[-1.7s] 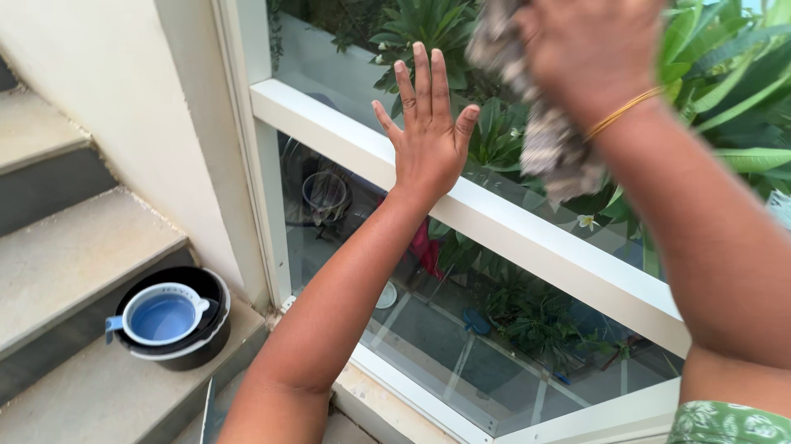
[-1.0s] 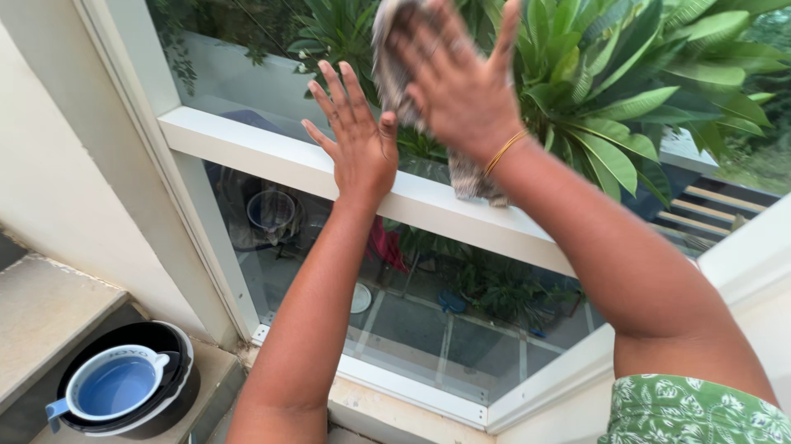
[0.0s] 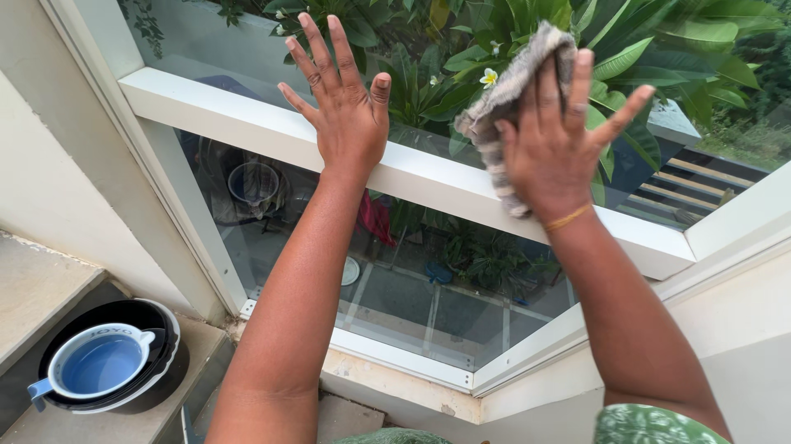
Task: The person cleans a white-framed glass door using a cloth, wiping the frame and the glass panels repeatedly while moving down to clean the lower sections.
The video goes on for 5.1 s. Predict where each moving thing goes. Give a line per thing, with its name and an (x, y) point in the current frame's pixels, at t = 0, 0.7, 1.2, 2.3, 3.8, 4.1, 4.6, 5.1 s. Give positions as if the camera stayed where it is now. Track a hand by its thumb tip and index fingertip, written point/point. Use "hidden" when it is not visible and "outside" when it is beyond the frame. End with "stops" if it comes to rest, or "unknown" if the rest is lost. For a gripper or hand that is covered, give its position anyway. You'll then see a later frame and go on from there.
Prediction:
grey striped cloth: (513, 109) (476, 109) hidden (578, 187) (650, 187) (614, 215) (494, 189) (602, 177)
left hand: (388, 80)/(337, 26) (382, 78)/(333, 30) (349, 89)/(299, 39) (328, 76)/(283, 35) (305, 66)/(252, 25) (317, 62)/(259, 18) (322, 62)/(265, 17) (346, 67)/(292, 19)
right hand: (502, 100)/(546, 45) (470, 110)/(494, 55) unknown

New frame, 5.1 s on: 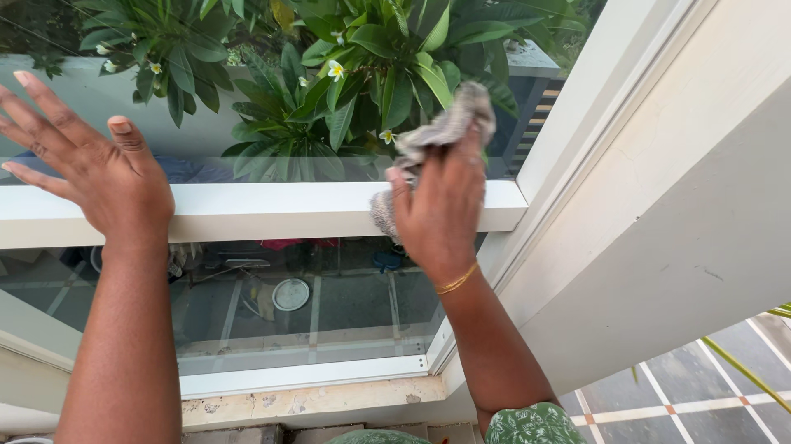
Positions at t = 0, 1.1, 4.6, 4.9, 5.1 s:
grey striped cloth: (433, 150) (421, 94) hidden (295, 96) (290, 160)
left hand: (121, 122)/(35, 89) (124, 133)/(43, 101) (145, 155)/(56, 119) (141, 154)/(51, 117) (141, 143)/(54, 113)
right hand: (394, 176)/(436, 139) (361, 132)/(398, 54) unknown

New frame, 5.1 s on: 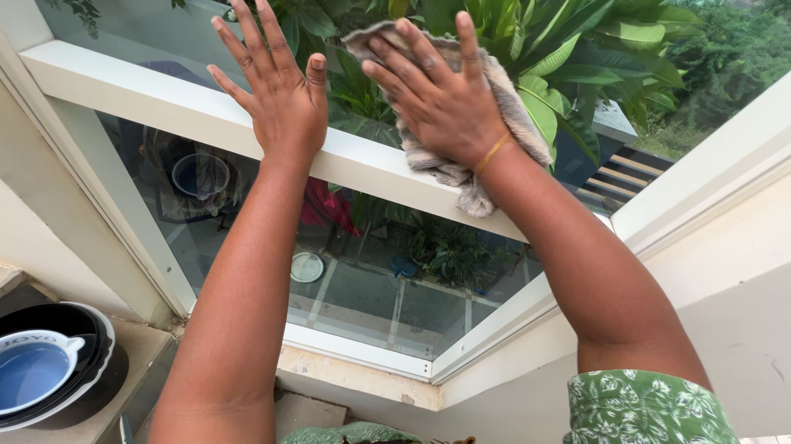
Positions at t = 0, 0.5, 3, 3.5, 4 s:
grey striped cloth: (457, 113) (539, 116) (418, 84) (360, 47) (311, 15)
left hand: (325, 62)/(266, 14) (329, 68)/(275, 21) (302, 64)/(240, 14) (298, 66)/(233, 11) (275, 63)/(202, 13)
right hand: (392, 89)/(382, 35) (495, 70)/(507, 13) (354, 47)/outside unknown

